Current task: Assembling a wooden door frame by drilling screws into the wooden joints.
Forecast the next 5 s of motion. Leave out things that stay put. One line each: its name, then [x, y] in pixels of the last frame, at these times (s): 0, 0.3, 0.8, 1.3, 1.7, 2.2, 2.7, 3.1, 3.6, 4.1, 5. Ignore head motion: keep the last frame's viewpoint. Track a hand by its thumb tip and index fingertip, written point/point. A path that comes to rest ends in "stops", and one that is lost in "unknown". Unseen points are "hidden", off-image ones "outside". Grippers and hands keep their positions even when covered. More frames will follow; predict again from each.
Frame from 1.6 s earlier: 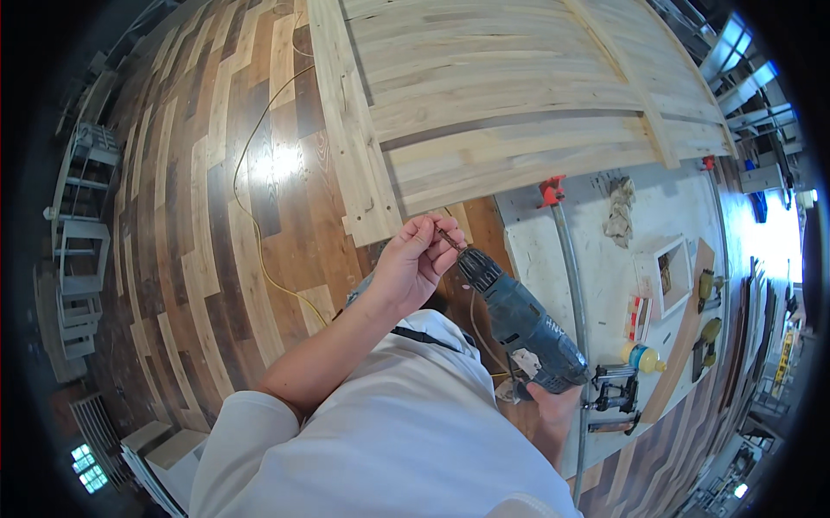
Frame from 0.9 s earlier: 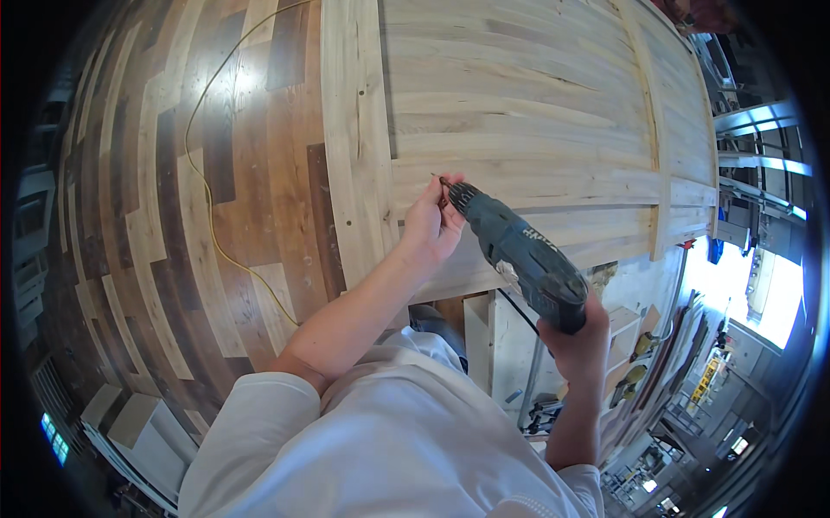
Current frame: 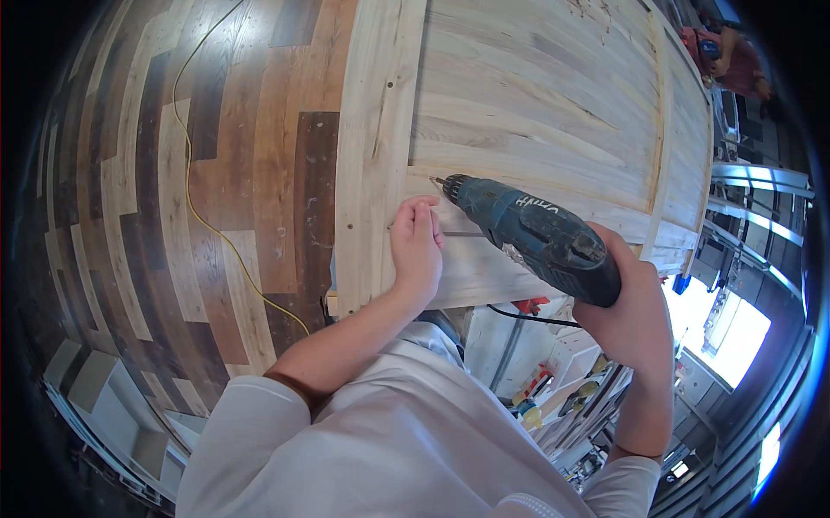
dark teal corded drill: [538, 237] [518, 219] [510, 214] [505, 213] [496, 206] [498, 210] [495, 206] [588, 245] [553, 333] [556, 345] [560, 309]
small brass screw: hidden hidden hidden hidden hidden hidden hidden hidden [450, 248] [487, 261] [497, 215]
left hand: [432, 203]/[447, 201] [601, 272]/[574, 198] [595, 258]/[559, 217] [590, 264]/[556, 218] [580, 253]/[545, 200] [579, 259]/[550, 199] [572, 253]/[533, 199] [450, 238]/[471, 224] [463, 250]/[469, 250] [523, 280]/[530, 286] [510, 224]/[526, 226]
right hand: [586, 305]/[581, 231] [583, 288]/[578, 215] [584, 273]/[577, 209] [582, 278]/[573, 212] [575, 277]/[563, 208] [574, 268]/[558, 198] [578, 260]/[549, 188] [634, 312]/[634, 251] [560, 385]/[577, 349] [556, 391]/[571, 364] [559, 361]/[572, 336]

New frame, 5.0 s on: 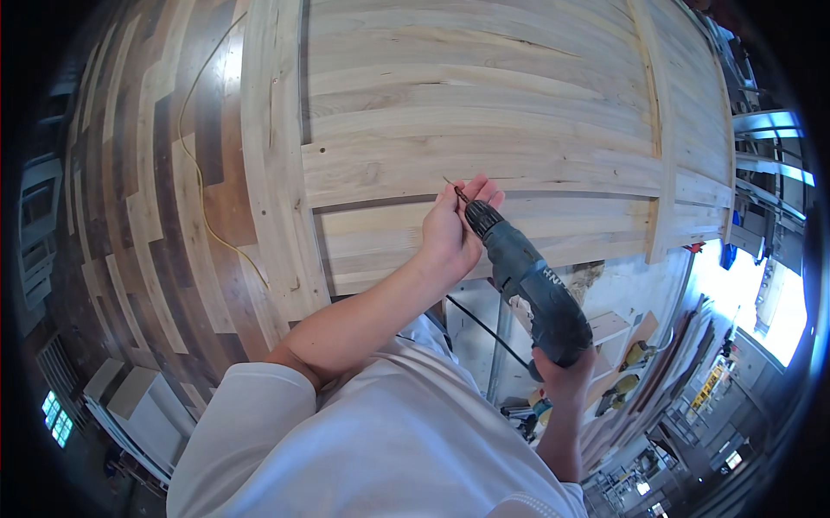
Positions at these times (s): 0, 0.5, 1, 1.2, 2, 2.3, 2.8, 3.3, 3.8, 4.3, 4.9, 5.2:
dark teal corded drill: [532, 282] [556, 251] [553, 223] [555, 221] [538, 190] [536, 195] [532, 198] [527, 194] [521, 191] [617, 236] [562, 300] [572, 301]
small brass screw: [449, 183] [475, 183] [475, 187] [477, 188] [459, 168] stops
left hand: [445, 184]/[465, 183] [465, 178]/[480, 175] [465, 178]/[478, 175] [464, 180]/[478, 175] [621, 247]/[588, 183] [621, 244]/[589, 189] [617, 245]/[585, 189] [600, 238]/[572, 183] [595, 232]/[566, 171] [485, 187]/[478, 152] [486, 2]/outside outside
right hand: [535, 351]/[554, 317] [585, 333]/[601, 264] [603, 300]/[603, 219] [604, 298]/[603, 217] [605, 272]/[604, 198] [603, 272]/[607, 210] [603, 273]/[598, 199] [595, 264]/[586, 193] [594, 256]/[576, 177] [635, 315]/[643, 273] [548, 355]/[547, 332] [554, 360]/[549, 338]

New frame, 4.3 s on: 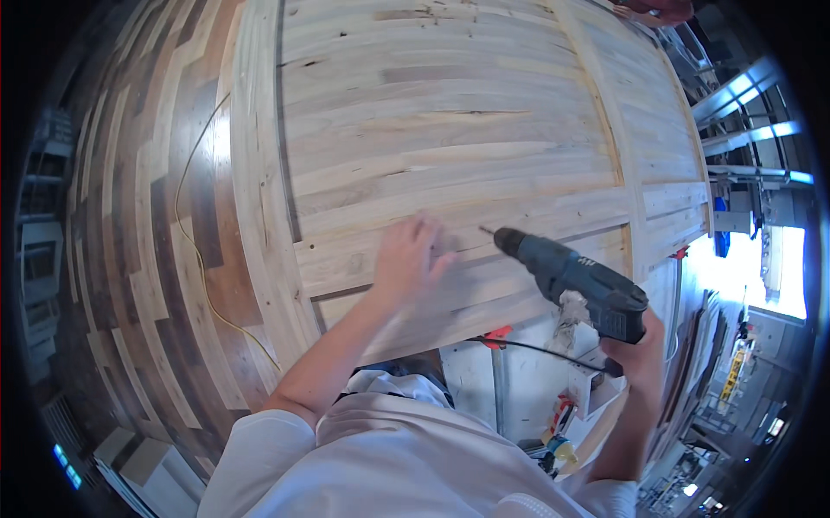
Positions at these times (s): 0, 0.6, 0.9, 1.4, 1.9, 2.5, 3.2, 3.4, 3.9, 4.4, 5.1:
dark teal corded drill: [577, 277] [550, 342] [559, 341] [557, 316] [565, 355] [570, 369] [556, 419] [542, 439] [557, 444] [532, 437] [523, 442]
small bunch of brass screws: hidden [421, 11] [421, 11] [407, 9] outside [489, 110] [486, 373] [496, 396] [504, 415] [491, 417] [480, 416]
left hand: [454, 259]/[444, 228] [437, 75]/[408, 48] [425, 21]/[418, 7] [406, 12]/[405, 10] outside [493, 89]/[504, 90] [494, 352]/[503, 355] [504, 379]/[516, 374] [507, 397]/[521, 389] [489, 397]/[499, 397] [477, 391]/[490, 395]
right hand: [607, 343]/[608, 303] [543, 394]/[541, 374] [548, 398]/[542, 378] [556, 371]/[555, 345] [549, 413]/[554, 383] [551, 423]/[552, 394] [531, 467]/[538, 442] [526, 481]/[532, 453] [534, 483]/[545, 455] [521, 479]/[533, 447] [515, 481]/[530, 453]

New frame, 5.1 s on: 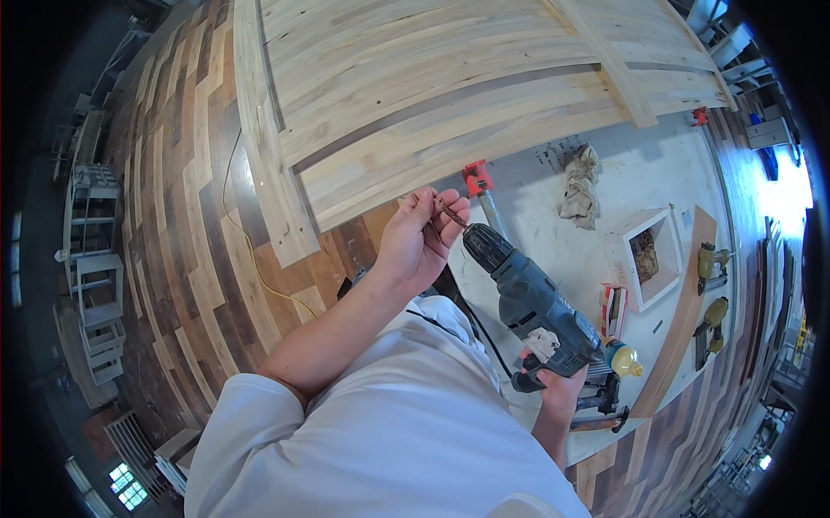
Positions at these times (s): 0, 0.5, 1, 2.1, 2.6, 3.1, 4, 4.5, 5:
dark teal corded drill: [537, 306] [541, 305] [544, 241] [546, 24] [545, 18] [543, 17] [568, 26] [682, 75] [663, 113]
small bunch of brass screws: [433, 225] [422, 210] [461, 136] [500, 59] [496, 55] [487, 61] hidden hidden [439, 20]
small brass screw: [436, 199] [450, 203] [482, 151] [522, 97] [520, 96] [491, 54] [494, 63] stops
left hand: [421, 190]/[436, 191] [433, 187]/[440, 192] [453, 121]/[472, 121] [500, 68]/[505, 59] [498, 65]/[504, 59] [496, 67]/[504, 66] [472, 75]/[481, 77] [453, 40]/[452, 46] [484, 74]/[490, 67]
right hand: [535, 370]/[554, 328] [541, 369]/[556, 329] [540, 309]/[550, 272] [578, 24]/[575, 16] [574, 15]/[569, 10] [574, 10]/[569, 7] [607, 18]/[598, 4] [703, 102]/[716, 100] [676, 138]/[694, 148]

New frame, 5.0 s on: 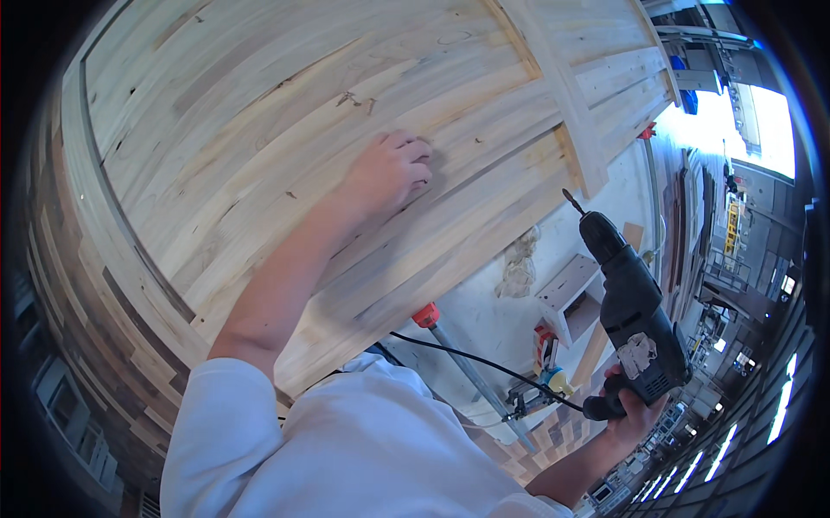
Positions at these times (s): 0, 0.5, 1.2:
dark teal corded drill: [635, 308] [570, 301] [566, 307]
small brass screw: [439, 177] [445, 195] [436, 209]
left hand: [419, 178]/[428, 167] [440, 197]/[443, 191] [441, 217]/[446, 210]
right hand: [628, 392]/[645, 352] [590, 385]/[617, 333] [582, 385]/[620, 338]

